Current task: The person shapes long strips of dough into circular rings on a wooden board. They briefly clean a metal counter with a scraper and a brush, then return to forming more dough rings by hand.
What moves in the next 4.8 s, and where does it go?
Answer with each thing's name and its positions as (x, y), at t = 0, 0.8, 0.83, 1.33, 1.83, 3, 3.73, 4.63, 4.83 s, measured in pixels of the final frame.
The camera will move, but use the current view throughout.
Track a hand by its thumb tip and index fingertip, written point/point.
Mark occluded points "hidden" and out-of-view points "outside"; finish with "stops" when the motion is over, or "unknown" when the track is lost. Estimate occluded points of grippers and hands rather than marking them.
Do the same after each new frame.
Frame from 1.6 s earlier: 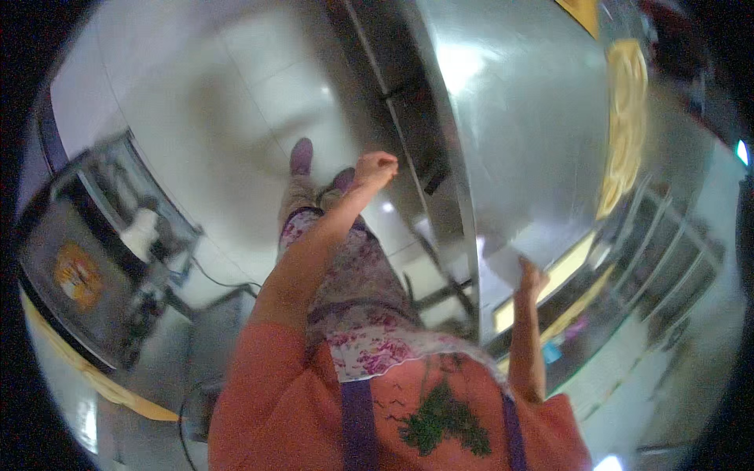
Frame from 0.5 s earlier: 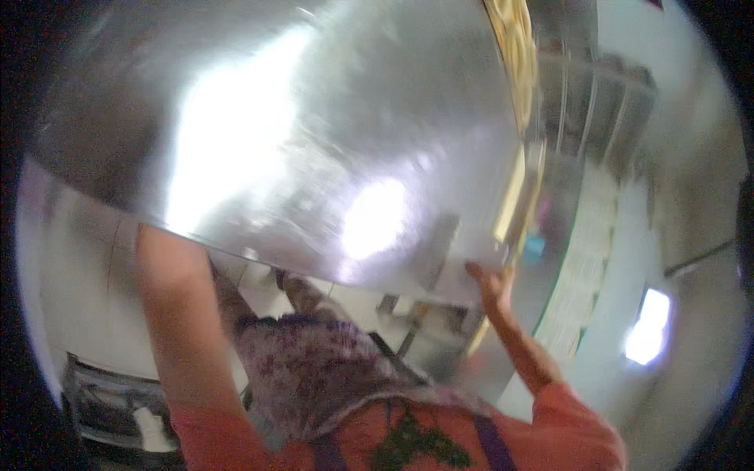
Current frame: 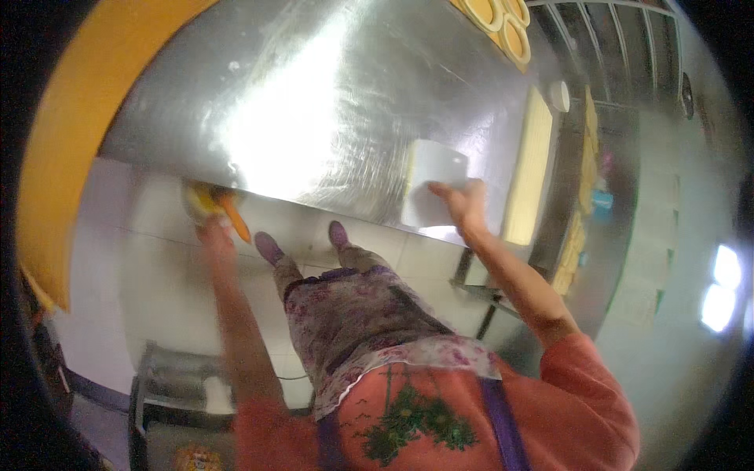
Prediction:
white plastic dough scraper: (434, 183) (482, 158) (477, 153) (456, 120) (493, 102) (486, 65) (354, 55) (320, 85) outside
white bowl of yellow oil: (209, 200) (266, 258) (268, 256) (273, 248) (292, 251) (303, 249) (302, 242) stops
orange-handled pastry brush: (232, 214) (286, 282) (287, 280) (288, 269) (305, 271) (317, 267) (313, 258) stops
left hand: (214, 215)/(207, 214) (278, 283)/(265, 267) (278, 283)/(266, 268) (285, 285)/(273, 273) (298, 280)/(284, 263) (308, 279)/(293, 260) (306, 271)/(295, 259) stops
right hand: (431, 189)/(435, 190) (483, 158)/(487, 164) (478, 155)/(483, 162) (454, 124)/(460, 131) (496, 100)/(500, 104) (486, 61)/(488, 64) (356, 53)/(380, 46) (336, 86)/(348, 67) outside

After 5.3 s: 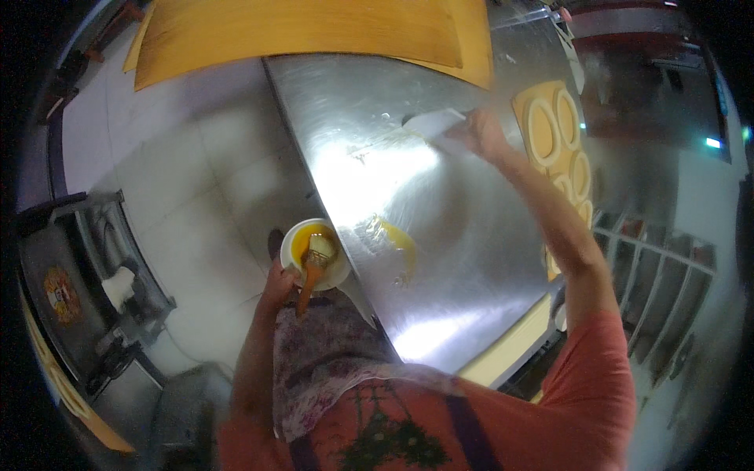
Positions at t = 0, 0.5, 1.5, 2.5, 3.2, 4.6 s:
white plastic dough scraper: (437, 130) (415, 160) (376, 192) (405, 198) (450, 250) (288, 340)
white bowl of yellow oil: (316, 253) (321, 258) (324, 260) (326, 255) (318, 253) (272, 274)
orange-handled pastry brush: (312, 272) (316, 277) (321, 277) (319, 279) (313, 277) (266, 306)
left hand: (296, 270)/(300, 257) (303, 274)/(302, 257) (304, 274)/(302, 256) (305, 269)/(308, 255) (302, 269)/(306, 255) (250, 309)/(257, 276)
right hand: (450, 136)/(454, 130) (415, 146)/(432, 148) (399, 196)/(401, 186) (424, 208)/(418, 199) (453, 235)/(462, 242) (315, 349)/(299, 338)

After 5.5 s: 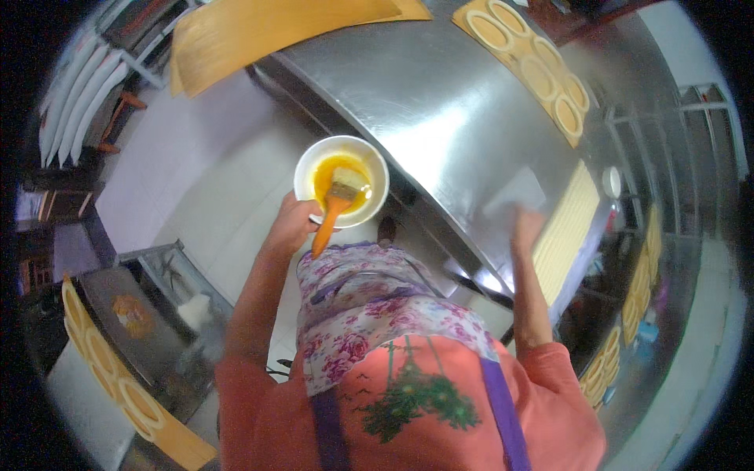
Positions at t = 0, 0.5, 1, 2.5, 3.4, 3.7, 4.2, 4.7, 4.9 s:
white plastic dough scraper: (516, 200) (512, 247) (420, 141) (394, 121) (490, 100) (402, 108) (470, 45) (387, 83) (372, 95)
white bowl of yellow oil: (342, 180) (327, 196) (328, 203) (330, 205) (326, 213) (330, 211) stops
orange-handled pastry brush: (333, 210) (321, 219) (325, 225) (329, 226) (327, 231) (331, 229) (332, 227) stops
left hand: (316, 210)/(323, 190) (310, 219)/(316, 206) (311, 226)/(315, 214) (315, 228)/(316, 218) (315, 232)/(315, 221) (320, 236)/(320, 228) (321, 227)/(316, 219) (322, 230)/(322, 222) (321, 224)/(322, 217)
right hand: (517, 207)/(516, 210) (514, 249)/(519, 255) (423, 140)/(434, 143) (396, 118)/(407, 117) (489, 102)/(495, 106) (401, 110)/(412, 107) (466, 40)/(473, 43) (395, 86)/(406, 83) (384, 97)/(394, 87)

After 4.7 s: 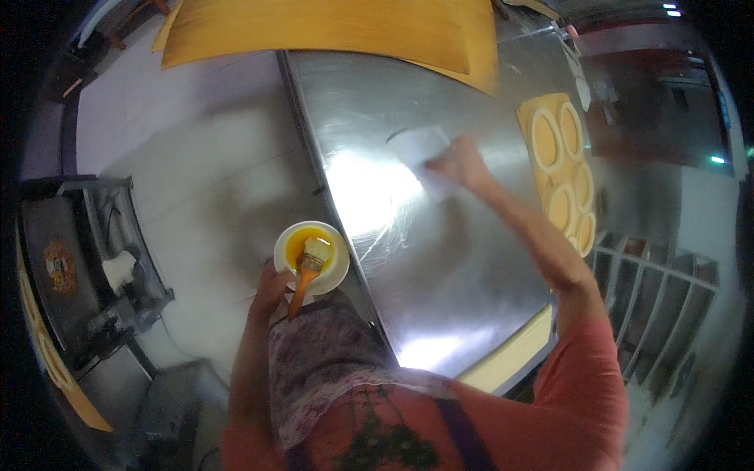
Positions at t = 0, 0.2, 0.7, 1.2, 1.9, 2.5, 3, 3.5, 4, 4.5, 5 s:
white plastic dough scraper: (423, 157) (402, 169) (372, 131) (470, 147) (435, 215) (307, 317) (317, 327) (360, 339) (401, 345) (440, 313) (516, 230)
white bowl of yellow oil: (311, 257) (312, 258) (313, 257) (321, 257) (329, 255) (297, 267) (278, 300) (236, 347) (309, 334) (321, 353) (280, 265)
orange-handled pastry brush: (306, 274) (306, 276) (308, 274) (314, 275) (320, 275) (290, 299) (273, 328) (231, 367) (299, 357) (309, 376) (270, 287)
left hand: (292, 276)/(295, 265) (293, 271)/(297, 262) (290, 276)/(292, 257) (298, 271)/(301, 258) (306, 271)/(310, 253) (274, 290)/(278, 269) (257, 327)/(262, 299) (212, 370)/(221, 339) (278, 360)/(285, 328) (282, 385)/(290, 348) (256, 280)/(258, 260)
right hand: (429, 165)/(442, 166) (413, 181)/(429, 171) (380, 132)/(394, 125) (473, 151)/(475, 154) (431, 227)/(447, 226) (326, 330)/(314, 309) (334, 338)/(322, 322) (342, 366)/(350, 352) (392, 369)/(393, 353) (443, 327)/(446, 307) (519, 287)/(509, 287)

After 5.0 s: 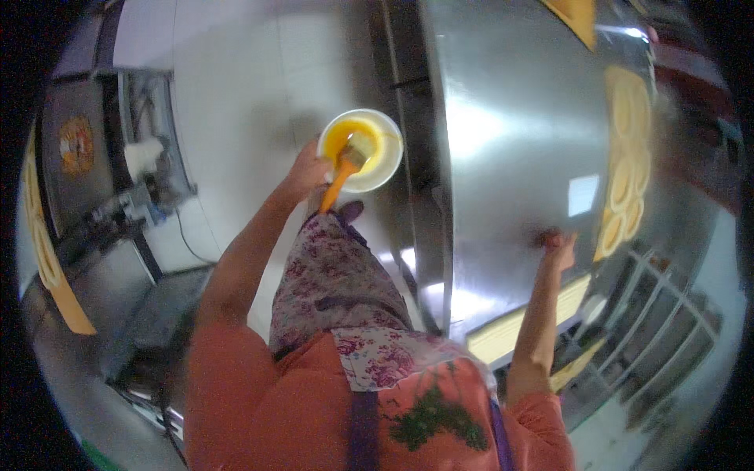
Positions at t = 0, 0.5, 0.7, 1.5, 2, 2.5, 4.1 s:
white bowl of yellow oil: (360, 150) (427, 136) hidden hidden hidden hidden hidden
orange-handled pastry brush: (343, 172) (408, 156) hidden hidden hidden hidden hidden
darker wooden board: (574, 16) (574, 16) (574, 16) outside outside (418, 74) outside
left hand: (330, 161)/(333, 142) (405, 134)/(409, 116) (417, 132)/(416, 116) outside outside (264, 64)/(273, 57) unknown
right hand: (574, 233)/(563, 231) (559, 227)/(562, 231) (557, 228)/(557, 231) (551, 224)/(552, 225) (548, 210)/(550, 212) (577, 181)/(571, 185) outside

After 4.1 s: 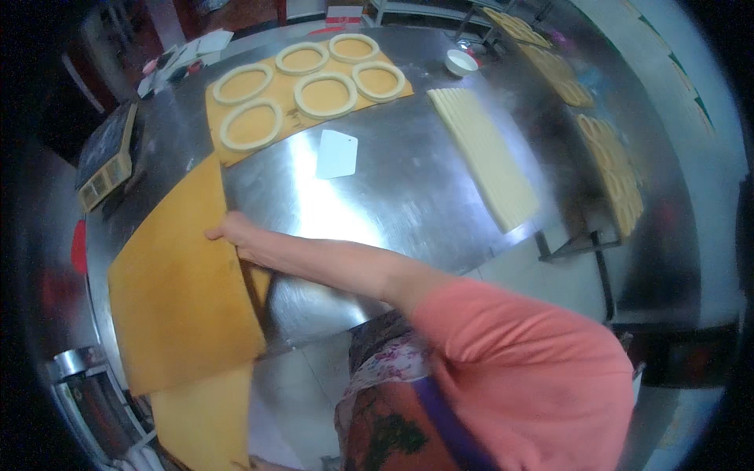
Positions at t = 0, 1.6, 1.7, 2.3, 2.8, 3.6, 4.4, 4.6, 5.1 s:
darker wooden board: (183, 288) (157, 259) stops
lighter wooden board: (203, 418) (353, 270) (348, 264) (332, 264) (366, 258) stops
long dough strip: (467, 160) (467, 160) (467, 160) (477, 169) (472, 174) (460, 171) (465, 180) (450, 187) (400, 161)
left hand: (170, 400)/(171, 389) (356, 384)/(348, 372) (349, 375)/(342, 363) (319, 356)/(313, 350) (387, 197)/(376, 189) (469, 148)/(479, 146) (463, 146)/(461, 140) (439, 162)/(437, 156) (405, 203)/(392, 190)
right hand: (205, 232)/(202, 226) (508, 217)/(508, 200) (507, 220)/(507, 203) (496, 225)/(502, 209) (487, 218)/(492, 199) (506, 221)/(506, 208) (509, 212)/(500, 217) (507, 199)/(502, 208) (459, 180)/(455, 167)

